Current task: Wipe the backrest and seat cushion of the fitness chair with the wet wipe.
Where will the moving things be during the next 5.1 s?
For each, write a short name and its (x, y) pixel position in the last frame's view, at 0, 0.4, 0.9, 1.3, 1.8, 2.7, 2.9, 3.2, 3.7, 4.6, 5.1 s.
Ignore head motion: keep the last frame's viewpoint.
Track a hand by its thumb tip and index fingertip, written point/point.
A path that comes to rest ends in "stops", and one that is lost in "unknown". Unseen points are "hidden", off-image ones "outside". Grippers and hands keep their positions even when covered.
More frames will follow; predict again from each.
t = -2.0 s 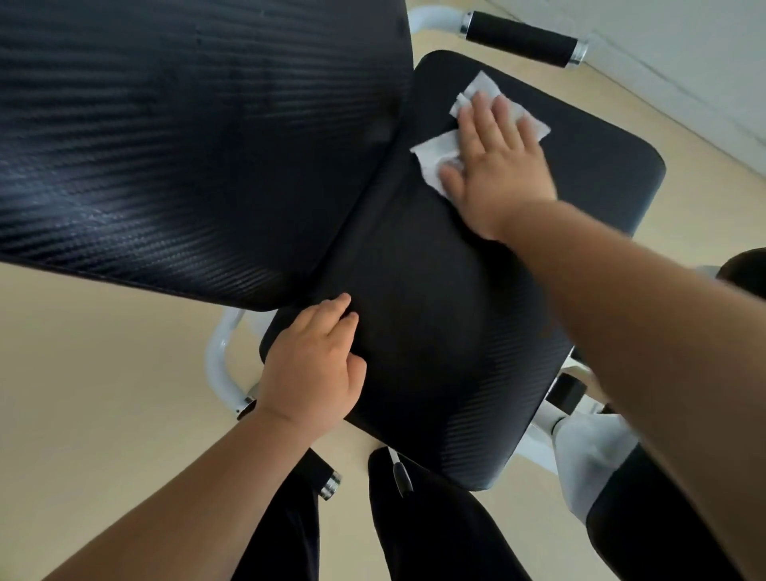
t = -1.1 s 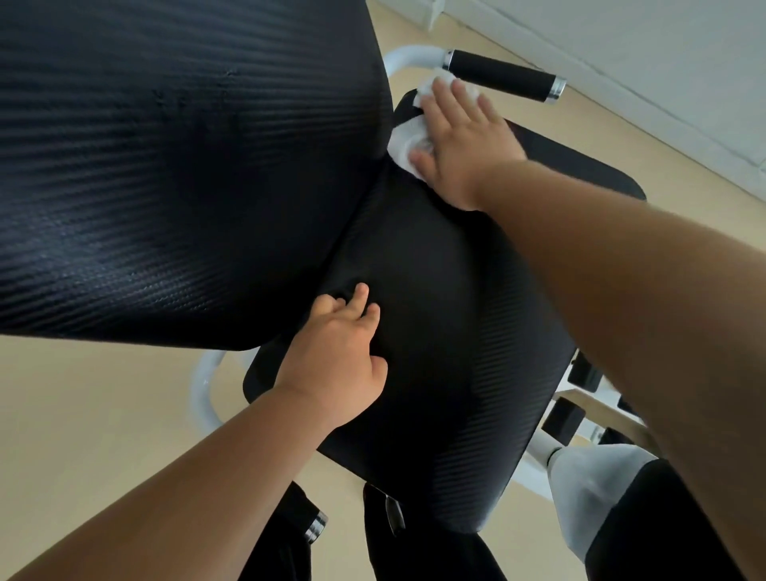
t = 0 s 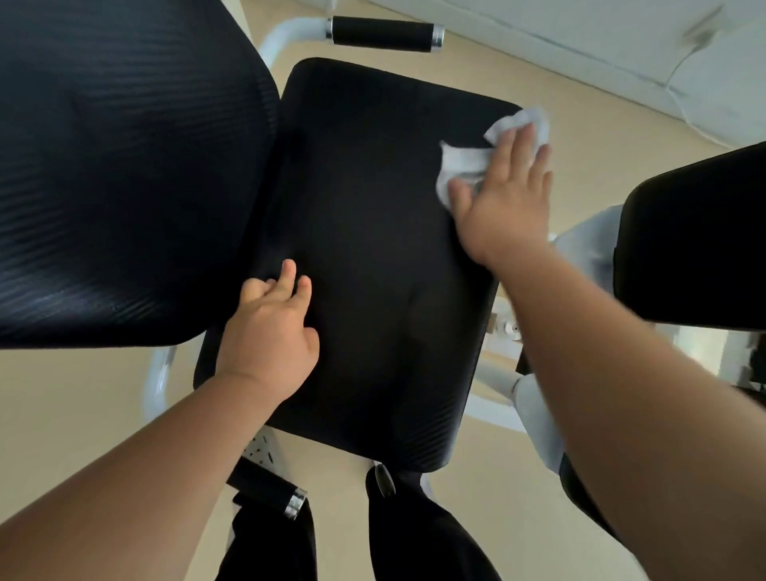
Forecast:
white wet wipe: (485, 159) (411, 227) (417, 393) (487, 191) (464, 175) (497, 167) (491, 202) (482, 240) (479, 269) (423, 429) (385, 410)
left hand: (299, 326)/(301, 280) (296, 332)/(298, 285) (288, 327)/(296, 283) (285, 326)/(293, 283) (282, 329)/(293, 288) (401, 297)/(431, 220) (399, 295)/(430, 222) (402, 292)/(431, 222) (401, 288)/(431, 219) (285, 467)/(311, 394) (277, 465)/(310, 396)
right hand: (456, 183)/(508, 136) (412, 266)/(405, 203) (444, 435)/(405, 376) (459, 221)/(504, 174) (436, 218)/(468, 159) (481, 187)/(526, 146) (481, 219)/(525, 181) (472, 248)/(515, 211) (468, 280)/(515, 241) (402, 442)/(452, 413) (354, 461)/(371, 404)

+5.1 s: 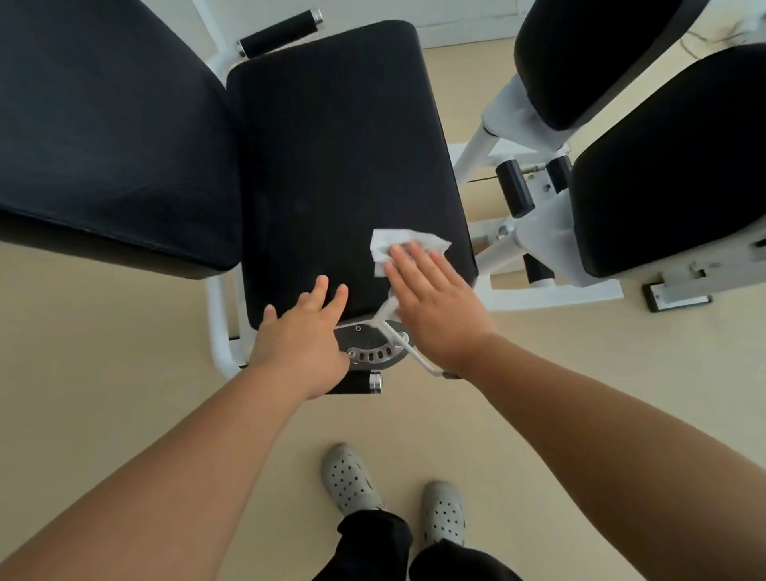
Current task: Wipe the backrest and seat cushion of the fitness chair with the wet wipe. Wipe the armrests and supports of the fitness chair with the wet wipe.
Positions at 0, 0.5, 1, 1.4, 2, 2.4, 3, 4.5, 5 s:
white wet wipe: (403, 252) (400, 251) (376, 269) (337, 371) (329, 381) (302, 384) (293, 393) (305, 354) (313, 348)
left hand: (342, 344)/(343, 279) (305, 369)/(283, 341) (304, 366)/(284, 358) (250, 383)/(262, 356) (257, 389)/(254, 355) (255, 388)/(254, 355) (255, 388)/(254, 354) (270, 382)/(256, 353) (261, 389)/(255, 354)
right hand: (400, 304)/(392, 258) (394, 298)/(388, 250) (373, 302)/(372, 257) (366, 385)/(338, 352) (353, 375)/(323, 348) (326, 379)/(298, 363) (288, 379)/(312, 373) (325, 375)/(316, 366) (315, 407)/(323, 354)

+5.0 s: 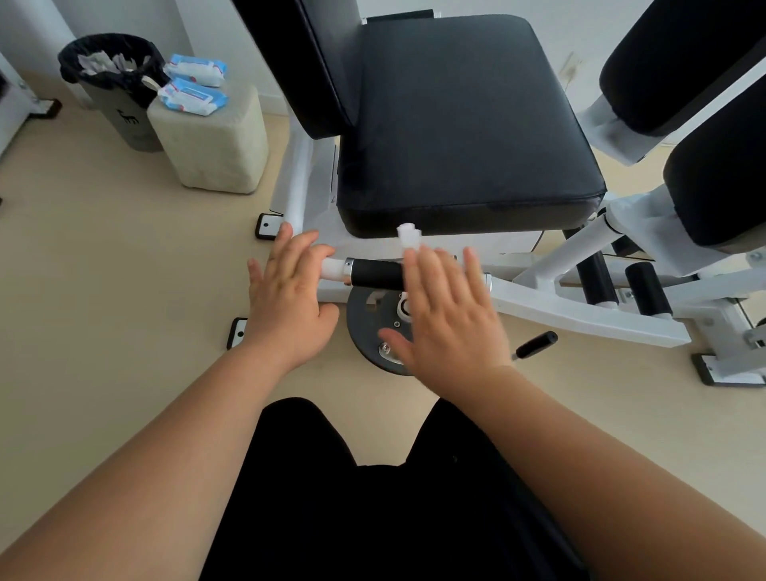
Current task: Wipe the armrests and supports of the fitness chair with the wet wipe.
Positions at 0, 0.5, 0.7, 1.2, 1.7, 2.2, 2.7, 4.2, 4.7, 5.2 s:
white wet wipe: (410, 238) (407, 240) (449, 242) (446, 257) (493, 230) (480, 230) (352, 236) (327, 232) (310, 228) (329, 243)
left hand: (319, 304)/(327, 256) (312, 305)/(325, 252) (312, 306)/(324, 252) (309, 306)/(320, 248) (406, 319)/(431, 249) (400, 324)/(428, 248) (289, 313)/(278, 234) (223, 256)/(297, 216) (232, 217)/(301, 190) (232, 205)/(300, 181)
right hand: (389, 324)/(421, 248) (402, 328)/(421, 248) (413, 330)/(456, 252) (481, 291)/(468, 253) (444, 302)/(484, 251) (447, 303)/(478, 249) (360, 319)/(360, 248) (311, 277)/(332, 248) (256, 276)/(299, 232) (268, 286)/(322, 241)

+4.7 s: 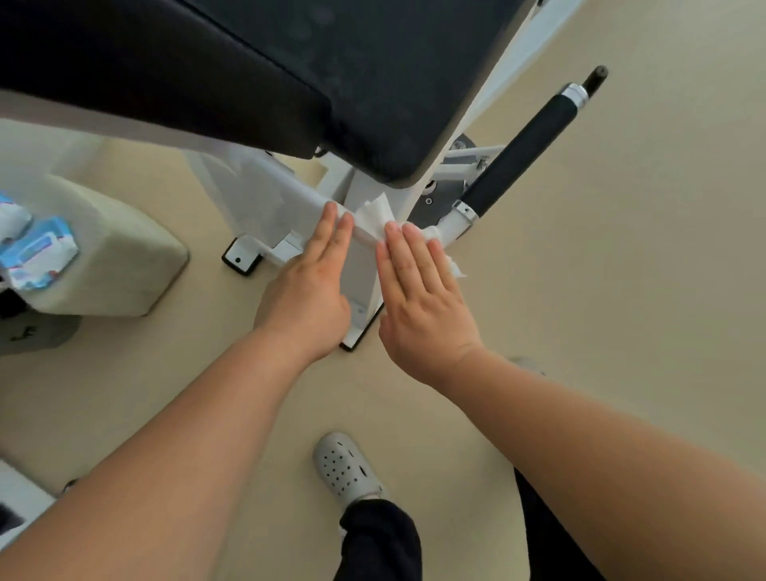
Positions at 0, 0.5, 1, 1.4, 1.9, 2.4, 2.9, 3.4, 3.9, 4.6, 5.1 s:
white wet wipe: (383, 223) (414, 215) (360, 211) (300, 179) (286, 173) (307, 178) (308, 175) (311, 176) (235, 174) (14, 87) (38, 174)
left hand: (328, 288)/(342, 207) (315, 282)/(332, 202) (282, 261)/(291, 187) (261, 251)/(245, 185) (271, 262)/(240, 200) (274, 250)/(239, 192) (276, 249)/(239, 191) (281, 250)/(239, 192) (245, 249)/(231, 186) (147, 214)/outside outside
right hand: (394, 297)/(387, 235) (406, 292)/(414, 220) (333, 270)/(327, 203) (277, 240)/(265, 175) (291, 253)/(276, 180) (315, 265)/(307, 192) (313, 265)/(308, 191) (314, 259)/(308, 189) (254, 206)/(238, 189) (117, 144)/outside (65, 222)/(34, 206)

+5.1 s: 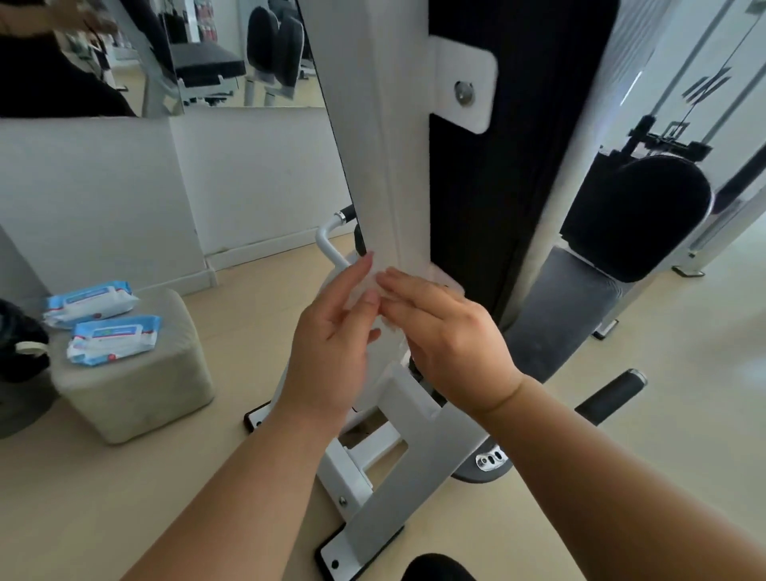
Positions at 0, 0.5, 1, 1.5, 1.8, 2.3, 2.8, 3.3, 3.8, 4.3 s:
white wet wipe: (413, 281) (404, 305) (327, 138) (344, 99) (348, 76) (303, 47) (340, 124) (363, 221) (376, 259) (382, 280)
left hand: (367, 284)/(380, 250) (402, 304)/(424, 296) (323, 127)/(322, 121) (339, 93)/(331, 68) (360, 93)/(354, 65) (310, 51)/(301, 32) (349, 136)/(344, 117) (371, 227)/(370, 221) (382, 263)/(379, 260) (394, 288)/(391, 285)
right hand: (397, 308)/(384, 294) (417, 319)/(408, 301) (394, 230)/(395, 113) (400, 230)/(405, 123) (384, 228)/(395, 119) (391, 234)/(392, 121) (390, 239)/(394, 127) (390, 307)/(399, 211) (398, 330)/(407, 245) (400, 346)/(409, 271)

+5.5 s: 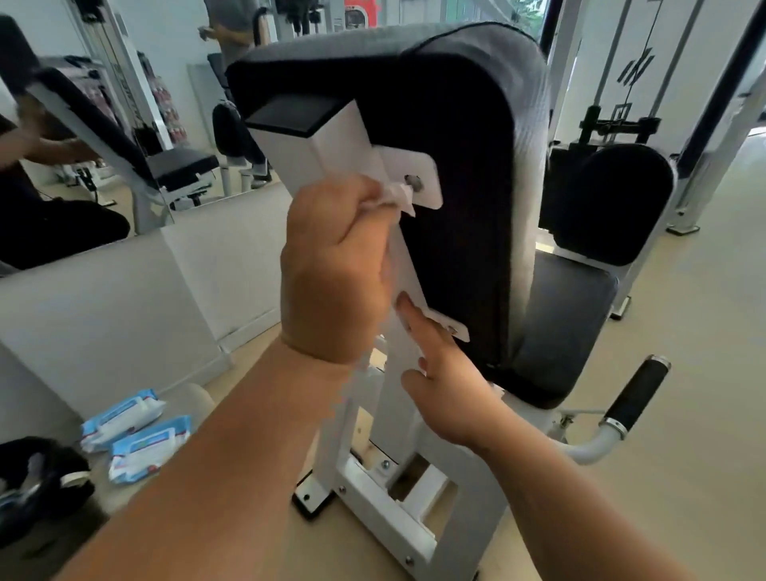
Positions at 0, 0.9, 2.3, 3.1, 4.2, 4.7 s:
white wet wipe: (395, 198) (420, 316) (449, 380) (461, 402) (329, 244) (405, 359)
left hand: (379, 198)/(381, 192) (369, 357)/(416, 309) (421, 443)/(443, 381) (444, 462)/(462, 404) (362, 303)/(354, 244) (416, 400)/(424, 358)
right hand: (405, 370)/(401, 285) (441, 413)/(443, 357) (455, 462)/(463, 386) (464, 467)/(486, 394) (372, 342)/(343, 285) (415, 369)/(388, 349)

